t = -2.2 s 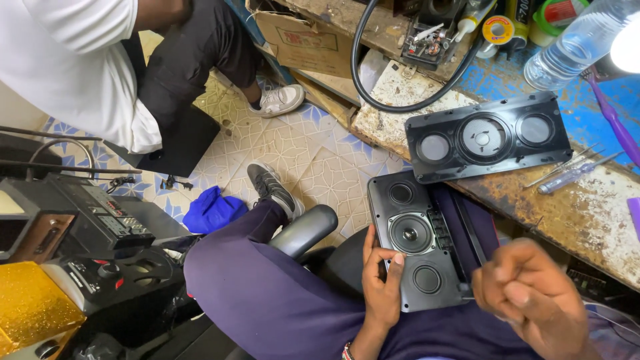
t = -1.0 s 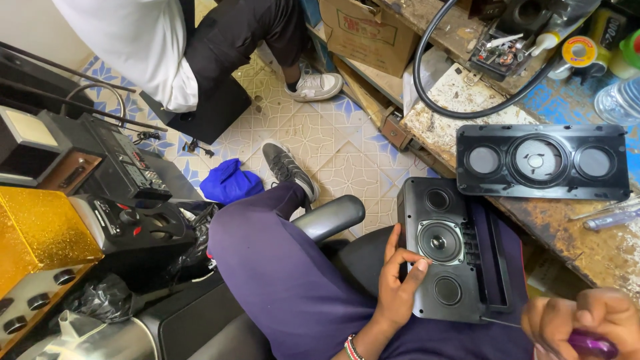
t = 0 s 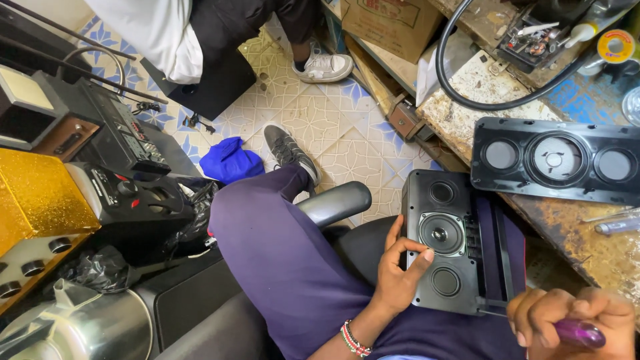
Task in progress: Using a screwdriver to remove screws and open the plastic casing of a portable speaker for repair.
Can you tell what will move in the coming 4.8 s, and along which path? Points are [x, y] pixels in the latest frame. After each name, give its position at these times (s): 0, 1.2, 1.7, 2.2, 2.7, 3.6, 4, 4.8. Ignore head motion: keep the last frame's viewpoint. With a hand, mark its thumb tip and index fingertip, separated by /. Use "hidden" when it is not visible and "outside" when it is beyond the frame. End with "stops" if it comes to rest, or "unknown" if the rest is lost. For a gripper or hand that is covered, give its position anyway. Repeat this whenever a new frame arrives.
purple-handled screwdriver: [555, 328] [518, 302] [528, 307] [546, 316] [594, 326] [543, 265] [443, 240] [430, 240]
left hand: [430, 252]/[427, 252] [438, 263]/[431, 258] [438, 262]/[430, 258] [434, 261]/[429, 258] [434, 260]/[434, 258] [427, 254]/[433, 252] stops
right hand: outside/[572, 313] [468, 285]/[465, 279] [493, 306]/[496, 300] [510, 317]/[498, 307] [537, 315]/[533, 314] [499, 259]/[505, 258] [449, 267]/[445, 247] [439, 262]/[440, 257]

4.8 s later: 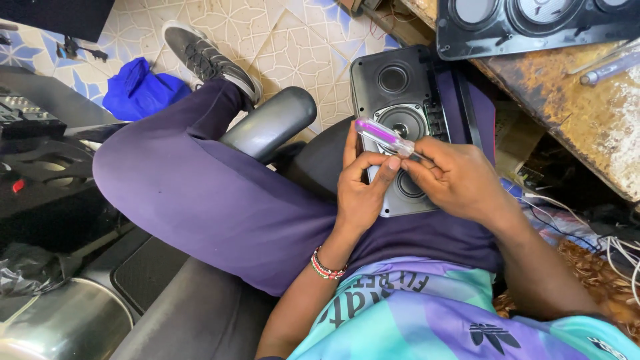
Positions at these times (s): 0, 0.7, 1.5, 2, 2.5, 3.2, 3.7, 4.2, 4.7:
purple-handled screwdriver: [395, 144] [569, 3] outside outside outside outside hidden hidden hidden
black portable speaker body: [403, 128] [407, 135] [420, 138] [428, 144] [418, 151] [388, 187] [398, 189] [404, 191] [409, 209]
black plastic button strip: [436, 120] [437, 126] [455, 137] [462, 143] [453, 144] [433, 188] hidden hidden hidden
left hand: [397, 163]/[395, 159] [404, 166]/[376, 128] [414, 177]/[402, 145] [419, 184]/[410, 155] [418, 195]/[397, 154] [357, 153]/[349, 134] [355, 155]/[371, 149] [335, 169]/[351, 138] [372, 216]/[383, 132]
right hand: [409, 165]/[409, 160] [550, 9]/[559, 14] outside [576, 123]/[573, 110] [459, 145]/[466, 112] [447, 188]/[447, 162] [562, 159]/[545, 150] [442, 192]/[451, 170] [449, 192]/[432, 189]

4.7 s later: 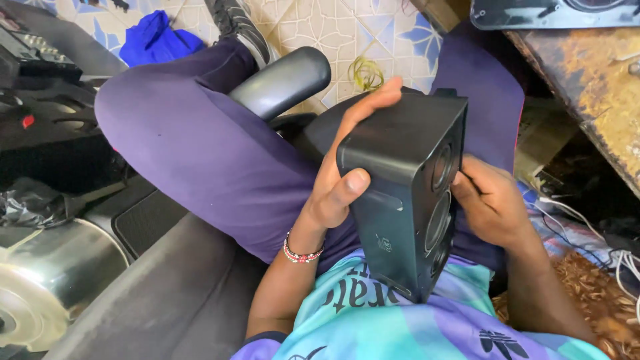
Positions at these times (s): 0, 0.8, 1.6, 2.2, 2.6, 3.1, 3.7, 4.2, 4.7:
black portable speaker body: [410, 185] [451, 197] [477, 203] [469, 182] [524, 167] [499, 163] [459, 204] [449, 214] [469, 196]
black textured speaker back cover: [348, 190] [389, 206] [408, 210] [397, 192] [450, 173] [499, 183] [459, 219] [450, 234] [474, 202]
left hand: [365, 177]/[392, 94] [416, 268]/[423, 139] [441, 287]/[415, 125] [430, 257]/[392, 113] [397, 221]/[343, 113] [404, 274]/[397, 158] [393, 258]/[414, 186] [384, 272]/[410, 209] [399, 240]/[403, 151]
right hand: [456, 174]/[439, 172] [442, 270]/[481, 115] [472, 281]/[508, 131] [498, 216]/[516, 84] [563, 189]/[543, 71] [632, 231]/[591, 114] [539, 246]/[553, 170] [487, 291]/[503, 201] [537, 258]/[539, 172]

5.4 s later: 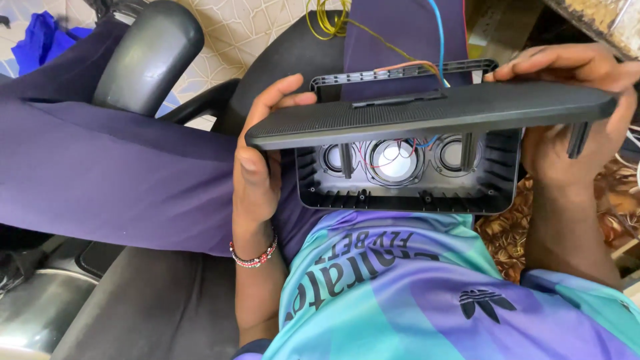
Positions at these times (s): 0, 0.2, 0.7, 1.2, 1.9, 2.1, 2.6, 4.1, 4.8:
black portable speaker body: [405, 165] [403, 163] [396, 159] [387, 149] [399, 85] [400, 86] [399, 82] [395, 140] [398, 141]
black textured speaker back cover: [430, 112] [429, 107] [426, 115] [414, 102] [426, 149] [429, 149] [428, 137] [406, 56] [397, 51]
left hand: [244, 162]/[295, 82] [222, 139]/[296, 82] [235, 101]/[314, 84] [232, 82]/[316, 95] [278, 86]/[327, 123] [279, 88]/[329, 122] [240, 84]/[327, 98] [275, 79]/[275, 115] [279, 75]/[294, 74]
right hand: [611, 87]/[530, 64] [568, 117]/[521, 61] [539, 89]/[525, 75] [545, 86]/[513, 83] [553, 95]/[496, 120] [553, 93]/[497, 114] [580, 61]/[495, 106] [547, 69]/[536, 52] [518, 67]/[497, 51]

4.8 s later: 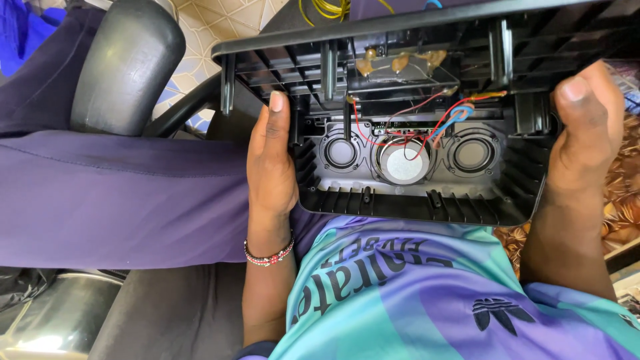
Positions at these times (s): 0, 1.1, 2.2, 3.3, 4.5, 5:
black portable speaker body: [415, 165] [401, 156] [393, 157] [383, 160] [388, 157] [389, 162]
black textured speaker back cover: [415, 60] [372, 48] [375, 53] [365, 48] [363, 44] [358, 44]
left hand: [276, 98]/[293, 82] [261, 105]/[260, 92] [282, 124]/[283, 112] [276, 114]/[272, 81] [267, 105]/[275, 78] [267, 109]/[271, 78]
right hand: [565, 84]/[537, 51] [470, 72]/[491, 36] [489, 105]/[500, 87] [414, 112]/[433, 109] [481, 103]/[488, 86] [420, 118]/[435, 96]

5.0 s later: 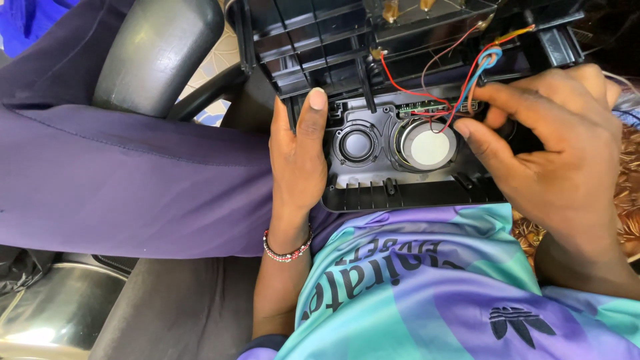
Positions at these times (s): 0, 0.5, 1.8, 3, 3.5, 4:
black portable speaker body: [430, 155] [430, 155] [424, 160] [458, 158] [435, 159] [457, 165]
black textured speaker back cover: [410, 35] [425, 51] [413, 47] [464, 80] [448, 51] [481, 85]
left hand: [314, 95]/[313, 66] [332, 112]/[317, 74] [323, 108]/[324, 112] [344, 127]/[354, 98] [340, 113]/[318, 143] [338, 148]/[360, 85]
right hand: [459, 115]/[476, 93] [470, 95]/[487, 108] [443, 122]/[449, 104] unknown

